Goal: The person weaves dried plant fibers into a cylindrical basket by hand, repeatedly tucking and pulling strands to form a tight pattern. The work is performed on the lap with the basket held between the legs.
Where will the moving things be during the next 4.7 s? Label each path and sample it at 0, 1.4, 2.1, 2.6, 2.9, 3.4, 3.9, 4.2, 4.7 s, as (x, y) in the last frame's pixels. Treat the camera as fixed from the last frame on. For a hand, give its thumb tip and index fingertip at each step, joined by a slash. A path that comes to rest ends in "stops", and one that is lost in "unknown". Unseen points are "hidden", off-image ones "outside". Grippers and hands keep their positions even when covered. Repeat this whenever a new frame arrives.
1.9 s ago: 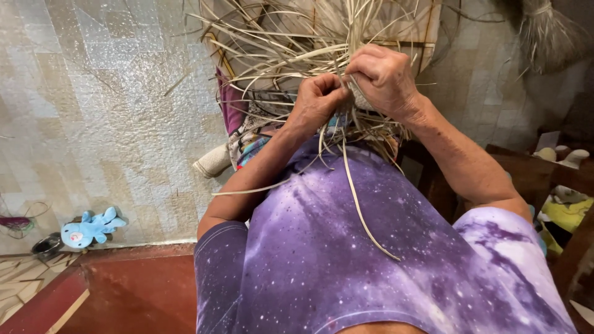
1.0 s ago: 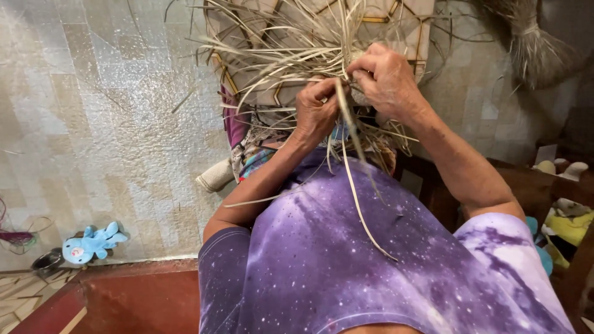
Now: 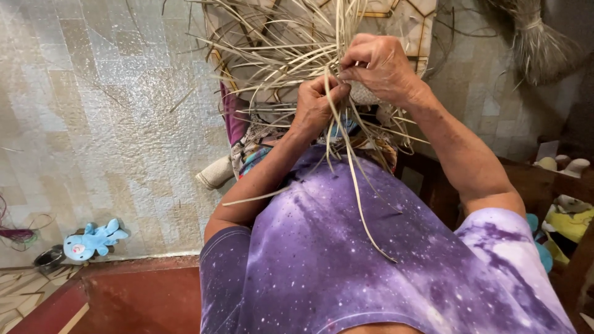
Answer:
partly woven straw basket: (360, 82) (381, 39) (364, 59) (365, 76) (381, 75) (380, 78) (378, 98) (374, 88) (372, 93)
left hand: (348, 88)/(341, 95) (346, 59)/(339, 59) (330, 82)/(325, 86) (340, 90)/(330, 100) (353, 92)/(346, 96) (350, 108)/(345, 111) (347, 115)/(340, 125) (336, 112)/(337, 115) (348, 120)/(346, 127)
right hand: (337, 76)/(340, 71) (396, 50)/(417, 30) (309, 63)/(332, 42) unknown

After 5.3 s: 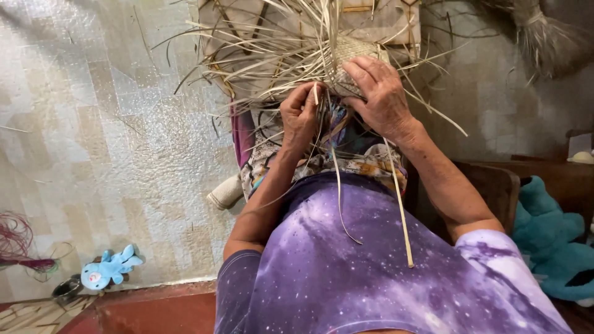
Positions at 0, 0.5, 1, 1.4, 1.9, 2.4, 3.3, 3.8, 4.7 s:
partly woven straw basket: (355, 61) (354, 69) (361, 66) (364, 67) (358, 50) (363, 52) (356, 48) stops
left hand: (321, 90)/(326, 89) (329, 90)/(326, 92) (332, 88)/(328, 92) (335, 87)/(333, 92) (340, 76)/(336, 83) (343, 82)/(334, 95) (344, 79)/(336, 79) (341, 73)/(335, 72) (331, 80)/(327, 76)
right hand: (344, 99)/(346, 64) (407, 164)/(411, 143) (433, 154)/(437, 142) (429, 124)/(432, 119) (341, 75)/(346, 68) (343, 86)/(348, 79) (348, 85)/(348, 61) (347, 85)/(346, 66) (334, 85)/(336, 76)

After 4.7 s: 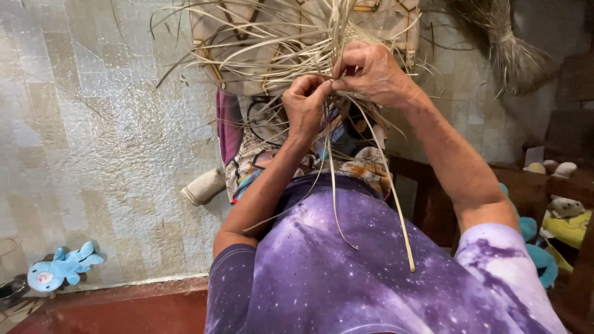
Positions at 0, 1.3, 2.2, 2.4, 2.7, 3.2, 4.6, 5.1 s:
partly woven straw basket: (360, 54) (363, 63) (369, 60) (370, 59) (371, 58) (374, 66) (370, 66) (367, 66)
left hand: (331, 82)/(327, 77) (331, 97)/(333, 94) (338, 96)/(343, 91) (338, 93)/(341, 90) (338, 96)/(341, 95) (335, 90)/(340, 93) (339, 90)/(336, 96) (339, 92)/(337, 90)
right hand: (336, 87)/(339, 79) (379, 99)/(376, 69) (339, 79)/(336, 86) (344, 76)/(338, 87) (342, 76)/(338, 81) (342, 109)/(341, 112) (353, 82)/(335, 67) (340, 86)/(341, 84)

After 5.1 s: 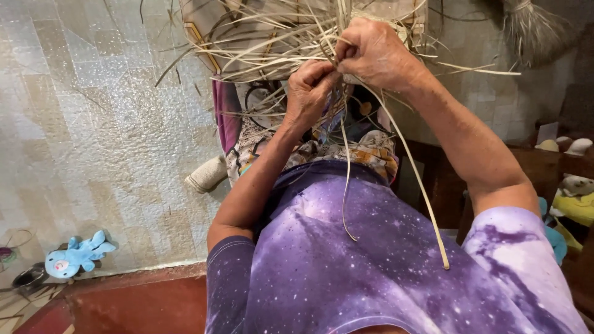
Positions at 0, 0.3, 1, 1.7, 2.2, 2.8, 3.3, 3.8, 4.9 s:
partly woven straw basket: (369, 45) (368, 45) (373, 50) (382, 53) (379, 51) (376, 50) (379, 46) (372, 53) (376, 47)
left hand: (340, 75)/(338, 72) (338, 79)/(331, 89) (341, 77)/(336, 87) (352, 86)/(345, 88) (346, 84)/(342, 88) (350, 81)/(342, 90) (345, 80)/(347, 80) (344, 77)/(339, 89) (350, 81)/(348, 74)
right hand: (341, 68)/(342, 66) (329, 57)/(334, 58) (369, 95)/(371, 100) (360, 102)/(359, 100) (357, 98)/(351, 100) (352, 68)/(337, 63) (349, 70)/(348, 73) (340, 61)/(350, 63) (357, 78)/(355, 72)

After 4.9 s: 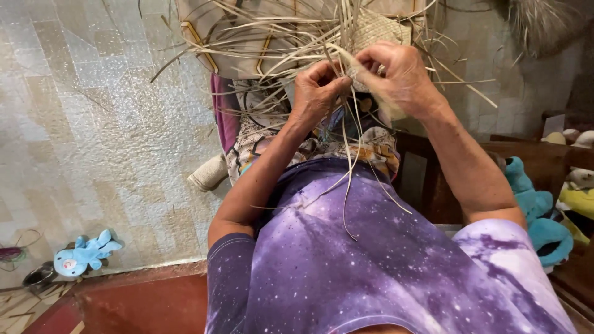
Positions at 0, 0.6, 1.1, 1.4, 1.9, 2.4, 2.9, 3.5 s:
left hand: (350, 78)/(348, 71) (350, 83)/(336, 89) (349, 82)/(336, 92) (348, 79)/(335, 77) (344, 76)/(340, 78) (345, 78)/(337, 81) (353, 78)/(343, 79) (343, 77)/(337, 74)

